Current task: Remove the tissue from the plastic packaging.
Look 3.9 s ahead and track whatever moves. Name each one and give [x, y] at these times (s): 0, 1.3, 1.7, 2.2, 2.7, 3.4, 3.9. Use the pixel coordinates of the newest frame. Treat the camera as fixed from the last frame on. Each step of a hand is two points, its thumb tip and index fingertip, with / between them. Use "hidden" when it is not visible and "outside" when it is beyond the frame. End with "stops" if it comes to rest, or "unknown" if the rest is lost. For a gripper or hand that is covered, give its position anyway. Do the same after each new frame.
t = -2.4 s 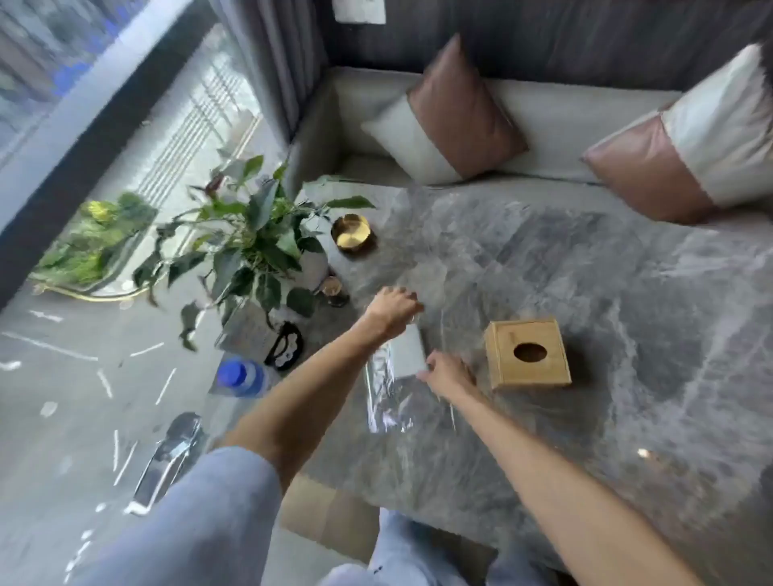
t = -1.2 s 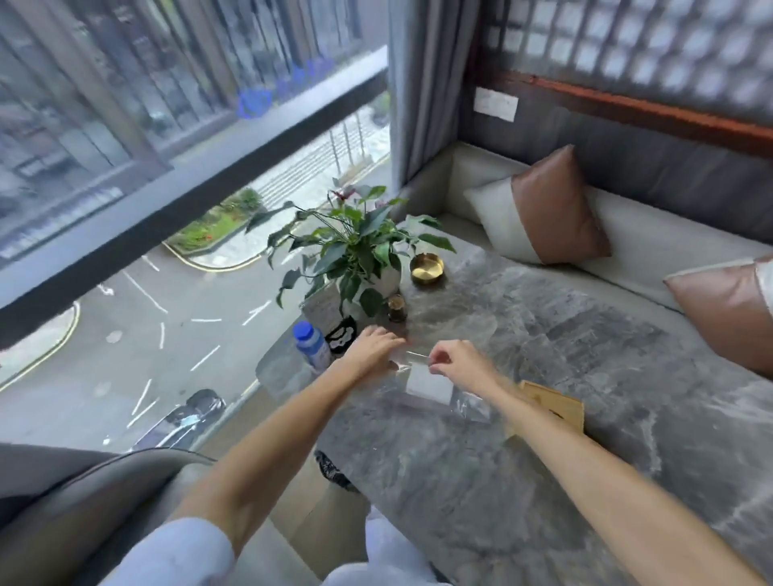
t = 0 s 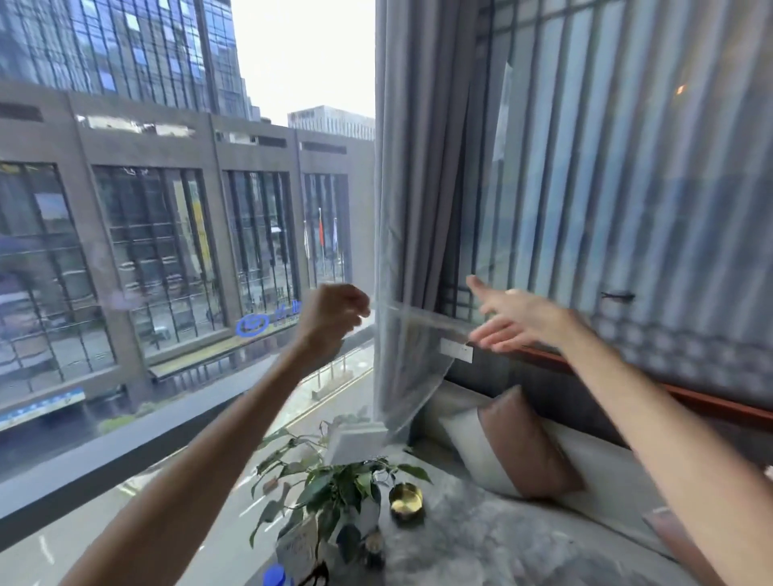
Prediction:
clear plastic bag: [396, 381] [471, 374] [419, 361] [403, 370] [409, 386] [442, 358] [427, 343]
white tissue stack: [356, 442] [482, 464] [414, 412] [394, 459] [384, 466] [442, 438] [430, 407]
left hand: [349, 313]/[362, 306] [430, 261]/[441, 270] [407, 293]/[418, 284] [385, 286]/[399, 274] [380, 286]/[403, 282] [391, 249]/[412, 232] [343, 249]/[377, 200]
right hand: [467, 281]/[477, 315] [475, 211]/[467, 204] [391, 259]/[387, 256] [383, 215]/[380, 215] [376, 269]/[374, 263] [546, 192]/[559, 156] [436, 262]/[484, 207]

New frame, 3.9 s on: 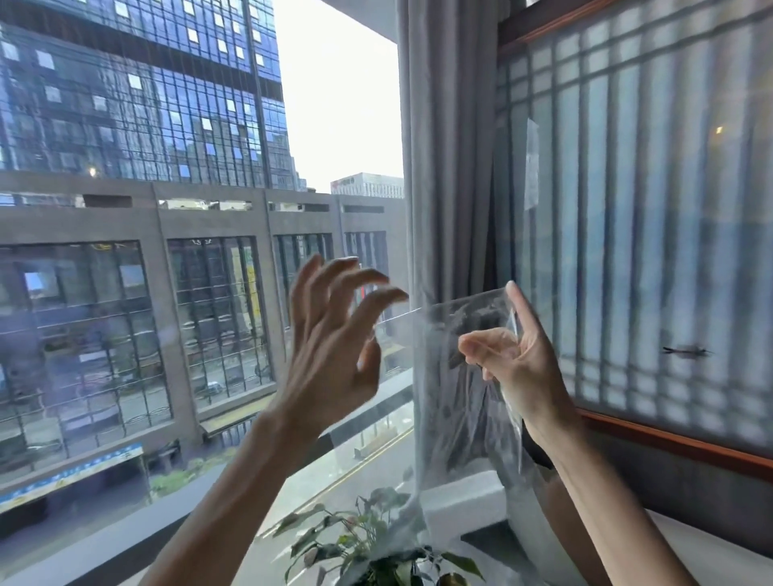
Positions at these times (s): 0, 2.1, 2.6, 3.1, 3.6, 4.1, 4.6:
clear plastic bag: [457, 429] hidden [505, 505] [443, 551] outside outside outside
white tissue stack: [463, 505] hidden outside outside outside outside hidden

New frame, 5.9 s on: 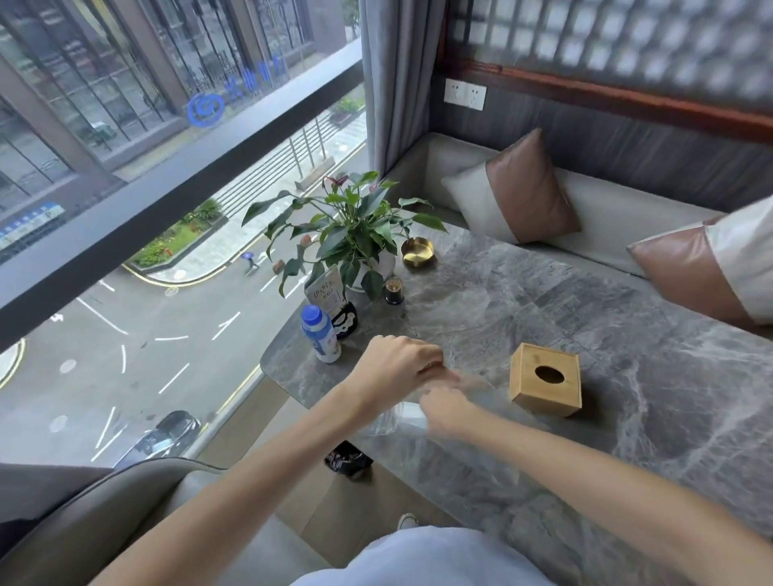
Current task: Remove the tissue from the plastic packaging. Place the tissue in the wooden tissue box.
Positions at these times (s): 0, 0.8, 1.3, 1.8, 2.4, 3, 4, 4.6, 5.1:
clear plastic bag: [393, 413] [462, 283] [479, 332] [445, 362] [441, 366] [444, 357] stops
white tissue stack: [413, 413] [645, 289] [657, 370] [609, 417] [615, 415] [642, 398] [642, 398] [642, 398] [623, 413]
wooden tissue box: [546, 379] [546, 379] [546, 379] [546, 379] [546, 379] [550, 378] [547, 410] [552, 410] [546, 413]
left hand: [454, 367]/[432, 363] [470, 228]/[460, 231] [447, 358]/[463, 354] [396, 432]/[420, 416] [436, 427]/[445, 402] [525, 382]/[539, 361] [523, 415]/[520, 395] [527, 413]/[524, 376] [627, 440]/[594, 434]
right hand: [433, 417]/[435, 410] [636, 326]/[629, 293] [656, 386]/[651, 373] [612, 437]/[616, 435] [603, 432]/[624, 437] [579, 383]/[574, 376] [572, 438]/[566, 400] [587, 347]/[583, 344] [620, 451]/[618, 454]

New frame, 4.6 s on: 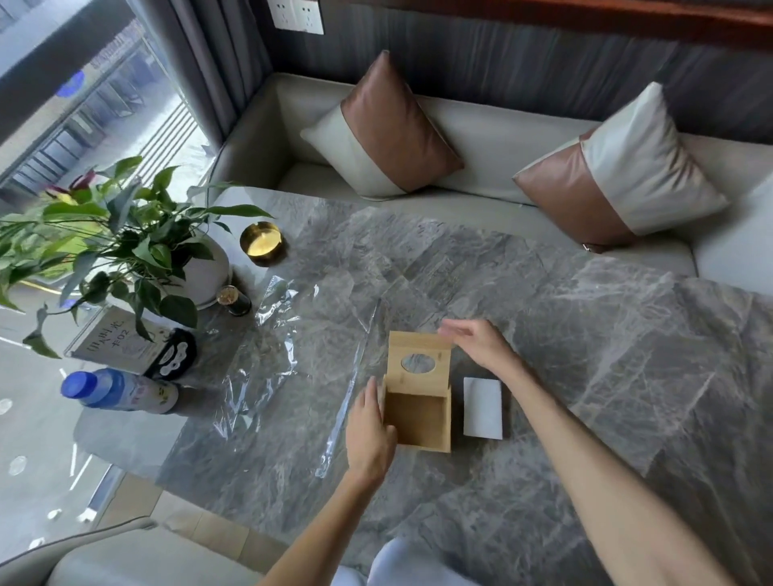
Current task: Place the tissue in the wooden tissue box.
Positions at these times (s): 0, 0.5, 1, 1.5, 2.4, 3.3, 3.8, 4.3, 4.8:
white tissue stack: [482, 407] [486, 401] [522, 435] [529, 439] [462, 416] [387, 427] [388, 426] [386, 431] [401, 423]
left hand: [380, 432]/[378, 383] [496, 425]/[469, 419] [497, 441]/[500, 397] [489, 447]/[499, 425] [378, 438]/[391, 400] [383, 434]/[391, 414] [380, 433]/[385, 417] [380, 433]/[383, 418] [379, 428]/[379, 410]
right hand: [441, 333]/[442, 326] [496, 431]/[498, 431] [531, 452]/[524, 434] [530, 454]/[548, 426] [461, 419]/[450, 406] [404, 434]/[408, 418] [401, 431]/[406, 398] [398, 432]/[403, 408] [439, 412]/[431, 388]

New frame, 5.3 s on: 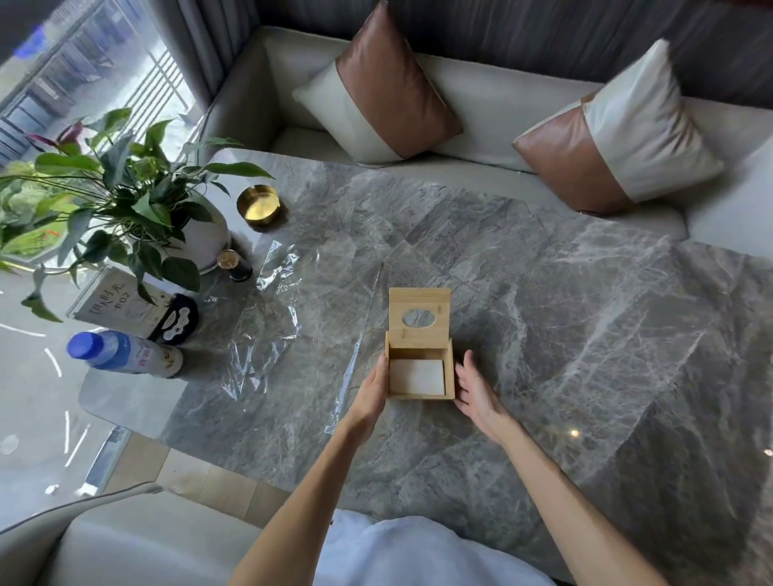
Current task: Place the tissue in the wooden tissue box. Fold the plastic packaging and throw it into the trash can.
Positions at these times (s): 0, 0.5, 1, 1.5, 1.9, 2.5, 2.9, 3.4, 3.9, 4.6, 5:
clear plastic bag: [304, 338] [304, 338] [304, 338] [304, 338] [304, 338] [303, 333] [308, 347] [296, 368] [267, 464] [39, 487] outside
white tissue stack: [417, 377] [417, 377] [417, 377] [426, 346] [433, 319] [442, 287] [442, 287] hidden hidden hidden hidden
wooden tissue box: [419, 366] [418, 364] [419, 362] [421, 346] [441, 283] [436, 288] stops
left hand: [387, 355]/[400, 349] [382, 299]/[413, 307] [386, 366]/[383, 334] [399, 358]/[415, 323] [419, 254]/[439, 269] [247, 307]/[253, 304] [252, 322]/[251, 326] [209, 402]/[211, 398] [153, 568]/[75, 528] outside outside
right hand: [467, 352]/[453, 363] [475, 306]/[449, 315] [450, 361]/[483, 327] [442, 349]/[438, 331] [472, 268]/[466, 276] [335, 298]/[340, 296] [356, 336]/[360, 329] [359, 329]/[359, 318] [335, 329]/[324, 294] [128, 242]/[81, 204] outside

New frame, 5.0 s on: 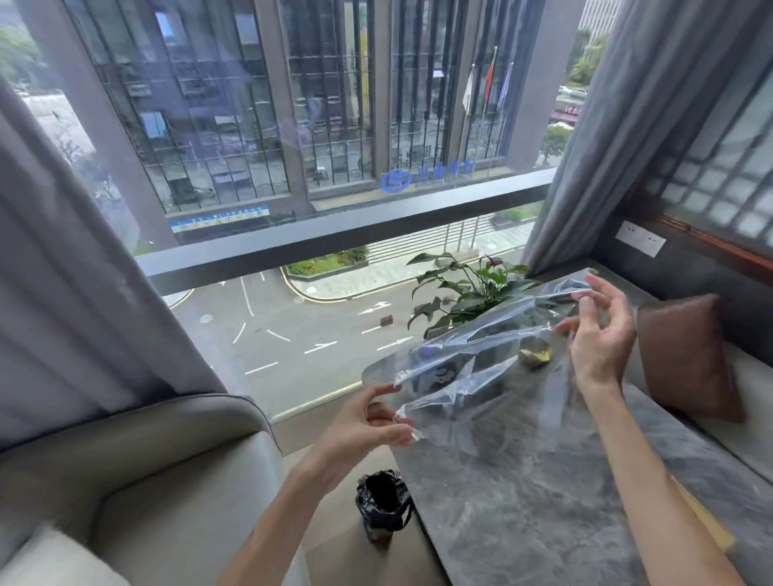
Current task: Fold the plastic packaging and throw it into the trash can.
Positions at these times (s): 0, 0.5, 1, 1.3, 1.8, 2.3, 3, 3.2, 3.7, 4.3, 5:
clear plastic bag: [483, 369] [487, 347] [501, 311] [460, 324] [400, 329] [323, 295] [312, 294] [313, 302] [305, 335] [337, 301] [337, 333]
left hand: [411, 439]/[404, 393] [425, 361]/[408, 340] [431, 313]/[441, 304] [372, 300]/[390, 272] [293, 309]/[297, 306] [277, 313]/[289, 266] [245, 279]/[265, 263] [241, 281]/[255, 270] [208, 294]/[211, 302] [290, 302]/[301, 277] [295, 318]/[303, 313]
right hand: [591, 296]/[587, 274] [557, 257]/[556, 238] [590, 313]/[587, 279] [538, 300]/[526, 283] [482, 255]/[453, 273] [315, 209]/[262, 170] [374, 268]/[367, 255] [375, 274]/[365, 261] [388, 248]/[385, 241] [308, 181]/[291, 187] [368, 310]/[355, 293]

